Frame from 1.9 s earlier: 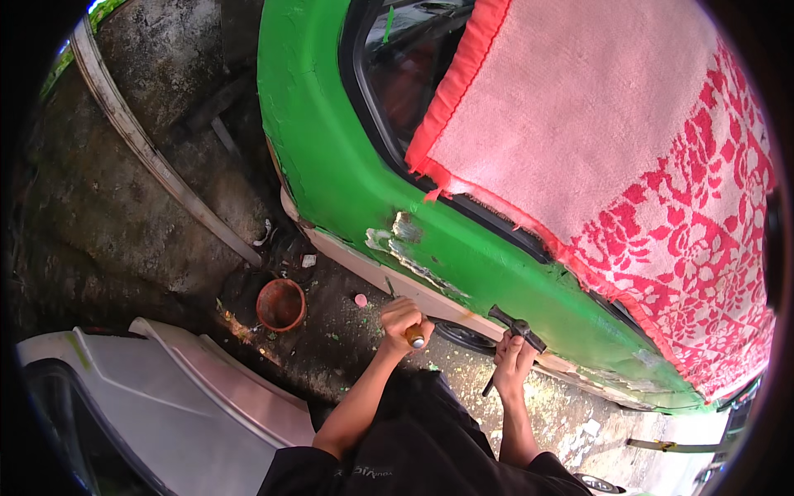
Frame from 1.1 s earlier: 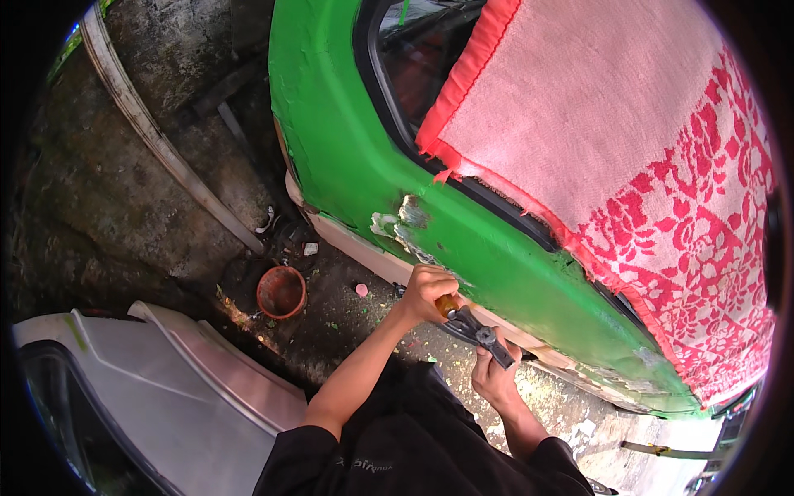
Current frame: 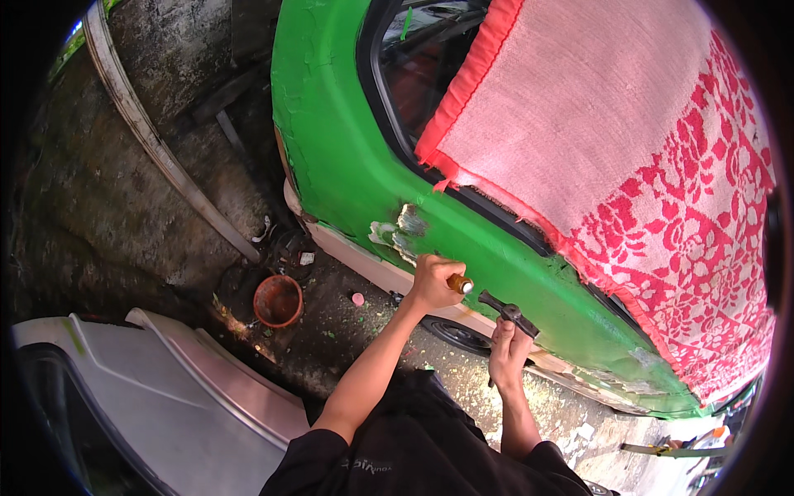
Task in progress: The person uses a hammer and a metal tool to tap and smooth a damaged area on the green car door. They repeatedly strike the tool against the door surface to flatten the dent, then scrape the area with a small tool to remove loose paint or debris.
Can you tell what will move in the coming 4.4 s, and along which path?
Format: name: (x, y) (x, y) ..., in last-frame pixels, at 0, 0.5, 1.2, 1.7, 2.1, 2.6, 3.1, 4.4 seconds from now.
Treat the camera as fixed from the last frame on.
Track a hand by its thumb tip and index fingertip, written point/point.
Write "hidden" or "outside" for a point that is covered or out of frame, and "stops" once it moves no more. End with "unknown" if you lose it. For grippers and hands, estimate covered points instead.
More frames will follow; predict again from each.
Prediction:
amber-handled screwdriver: (457, 283) (453, 301) (454, 305) (449, 300) (455, 311) (448, 318) (454, 311) (472, 295)
dark metal hammer: (509, 316) (522, 339) (512, 357) (507, 343) (508, 345) (496, 357) (496, 354) (529, 324)
left hand: (466, 279)/(447, 281) (464, 295)/(448, 294) (463, 302)/(448, 297) (461, 299)/(444, 295) (464, 306)/(449, 301) (457, 314)/(442, 307) (458, 310)/(446, 303) (473, 293)/(467, 289)
right hand: (507, 318)/(497, 332) (523, 347)/(505, 352) (491, 351)/(485, 358) (502, 345)/(487, 355) (507, 350)/(490, 357) (481, 358)/(480, 366) (485, 356)/(481, 362) (533, 330)/(513, 333)

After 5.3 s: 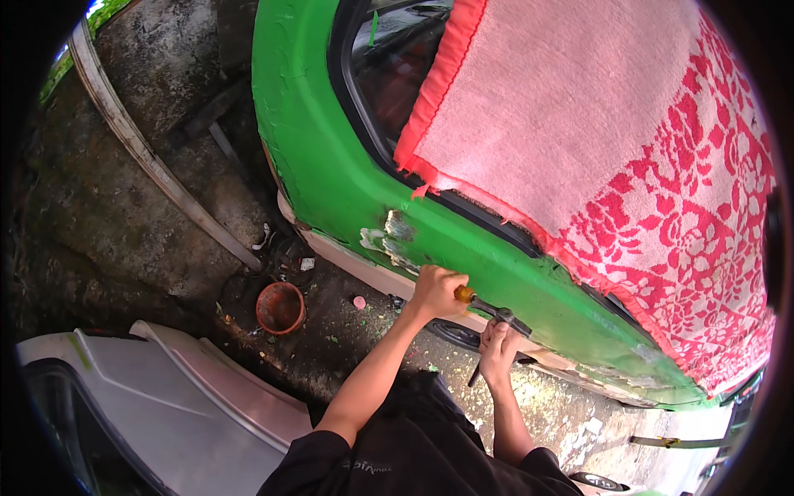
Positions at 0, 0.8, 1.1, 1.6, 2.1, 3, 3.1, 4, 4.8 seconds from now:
amber-handled screwdriver: (462, 293) (460, 314) (453, 313) (449, 313) (452, 311) (454, 316) (456, 316) (450, 320) (449, 309)
dark metal hammer: (502, 319) (514, 331) (504, 349) (492, 344) (506, 358) (499, 347) (502, 355) (501, 357) (512, 352)
left hand: (458, 290)/(450, 288) (465, 309)/(455, 306) (461, 308)/(446, 304) (463, 311)/(442, 305) (457, 307)/(444, 302) (457, 311)/(447, 306) (459, 312)/(448, 306) (451, 318)/(448, 309) (451, 303)/(444, 299)
right hand: (507, 322)/(494, 336) (518, 337)/(495, 345) (496, 349)/(488, 353) (488, 348)/(476, 360) (493, 354)/(484, 360) (497, 355)/(482, 362) (501, 362)/(483, 365) (492, 366)/(485, 368) (498, 346)/(483, 352)

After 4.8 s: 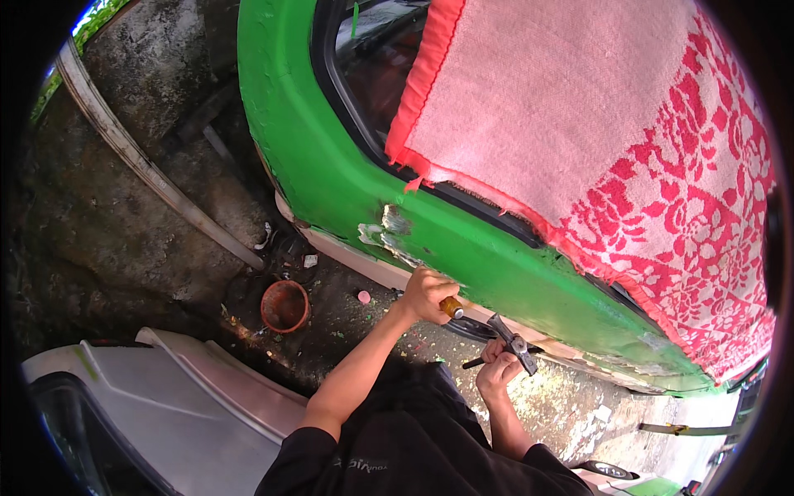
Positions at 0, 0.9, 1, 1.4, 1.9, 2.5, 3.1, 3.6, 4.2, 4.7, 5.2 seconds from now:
dark metal hammer: (515, 346) (506, 341) (507, 342) (506, 347) (507, 336) (486, 339) (504, 343) (501, 357) (494, 343) (496, 333) (521, 339)
right hand: (501, 341)/(486, 347) (496, 343)/(491, 351) (497, 346)/(491, 355) (491, 343)/(484, 350) (504, 340)/(488, 348) (484, 351)/(477, 358) (496, 352)/(486, 358) (486, 360)/(479, 361) (488, 346)/(480, 354) (494, 339)/(485, 343) (502, 335)/(492, 337)

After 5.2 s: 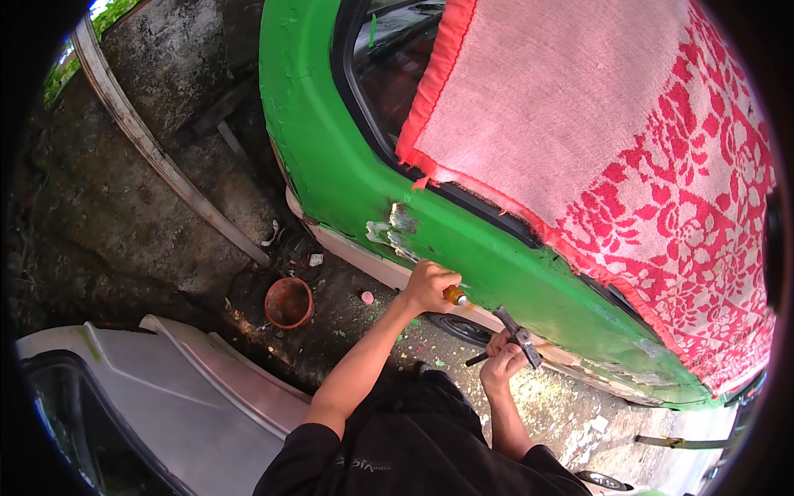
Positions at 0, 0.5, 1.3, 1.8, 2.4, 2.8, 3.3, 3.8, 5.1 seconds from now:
amber-handled screwdriver: (453, 294) (456, 305) (450, 296) (444, 292) (446, 277) (448, 274) (448, 268) (449, 269) (449, 260)
dark metal hammer: (519, 339) (504, 325) (504, 335) (508, 338) (516, 314) (487, 285) (511, 287) (533, 295) (508, 303)
left hand: (453, 289)/(443, 287) (456, 301)/(448, 294) (451, 295)/(443, 290) (449, 289)/(438, 284) (448, 278)/(441, 273) (453, 276)/(444, 270) (457, 269)/(441, 265) (457, 270)/(444, 266) (461, 261)/(443, 260)
right hand: (500, 333)/(491, 336) (504, 327)/(488, 338) (499, 341)/(487, 347) (489, 335)/(482, 341) (500, 311)/(489, 323) (492, 294)/(494, 297) (497, 286)/(491, 296) (524, 296)/(504, 304) (504, 322)/(488, 322)

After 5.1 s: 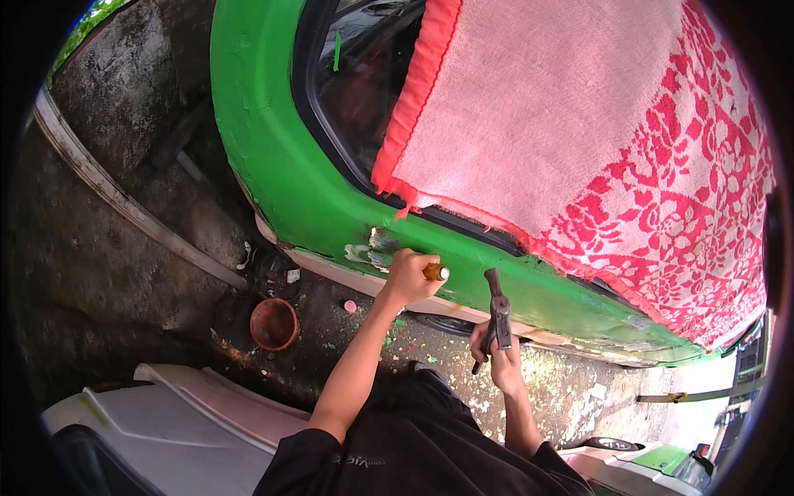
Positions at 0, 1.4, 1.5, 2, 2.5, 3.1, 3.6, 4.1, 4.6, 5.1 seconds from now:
amber-handled screwdriver: (433, 272) (414, 267) (396, 284) (429, 303) (424, 300) (425, 290) (424, 285) (423, 304) (432, 307) (429, 299)
dark metal hammer: (499, 310) (470, 293) (497, 303) (492, 299) (474, 321) (494, 326) (486, 313) (492, 315) (494, 329) (478, 322)
left hand: (445, 272)/(427, 272) (423, 272)/(408, 274) (408, 282)/(395, 285) (434, 303)/(425, 297) (431, 299)/(417, 295) (433, 288)/(417, 289) (433, 286)/(418, 286) (425, 301)/(417, 296) (432, 305)/(426, 299) (431, 298)/(424, 293)
right hand: (497, 329)/(481, 330) (480, 324)/(477, 335) (492, 328)/(479, 339) (492, 326)/(475, 341) (474, 347)/(466, 353) (481, 345)/(471, 352) (484, 340)/(471, 347) (488, 341)/(476, 350) (485, 352)/(473, 357) (477, 351)/(474, 354)

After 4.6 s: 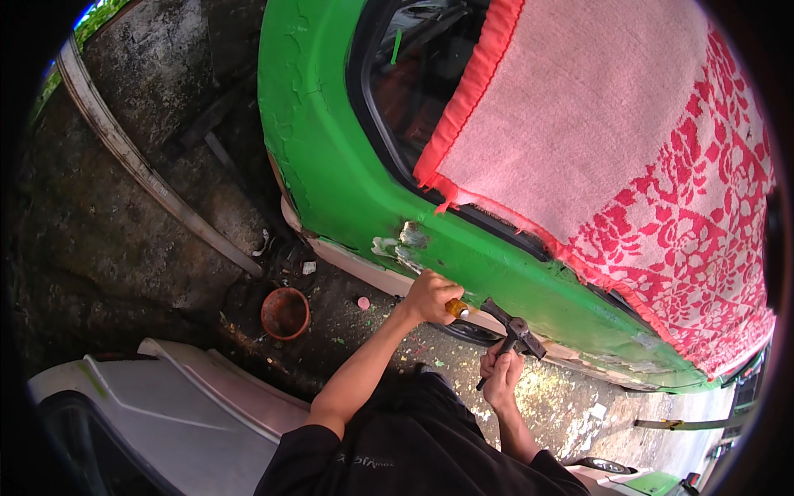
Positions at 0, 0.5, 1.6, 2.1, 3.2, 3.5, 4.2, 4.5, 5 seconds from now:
amber-handled screwdriver: (454, 306) (452, 299) (458, 314) (451, 306) (448, 304) (435, 299) (446, 308) stops
dark metal hammer: (514, 332) (497, 325) (511, 334) (513, 347) (513, 350) (506, 351) (501, 358) (484, 344) (505, 352)
left hand: (454, 304)/(449, 298) (454, 298)/(448, 293) (459, 310)/(451, 305) (454, 303)/(446, 298) (451, 302)/(443, 296) (440, 301)/(430, 294) (449, 306)/(440, 300) stops
right hand: (504, 354)/(489, 359) (495, 353)/(490, 357) (502, 356)/(489, 362) (501, 364)/(484, 367) (501, 370)/(484, 369) (494, 369)/(481, 369) (484, 368)/(476, 369) (483, 366)/(473, 370) (494, 371)/(481, 372)

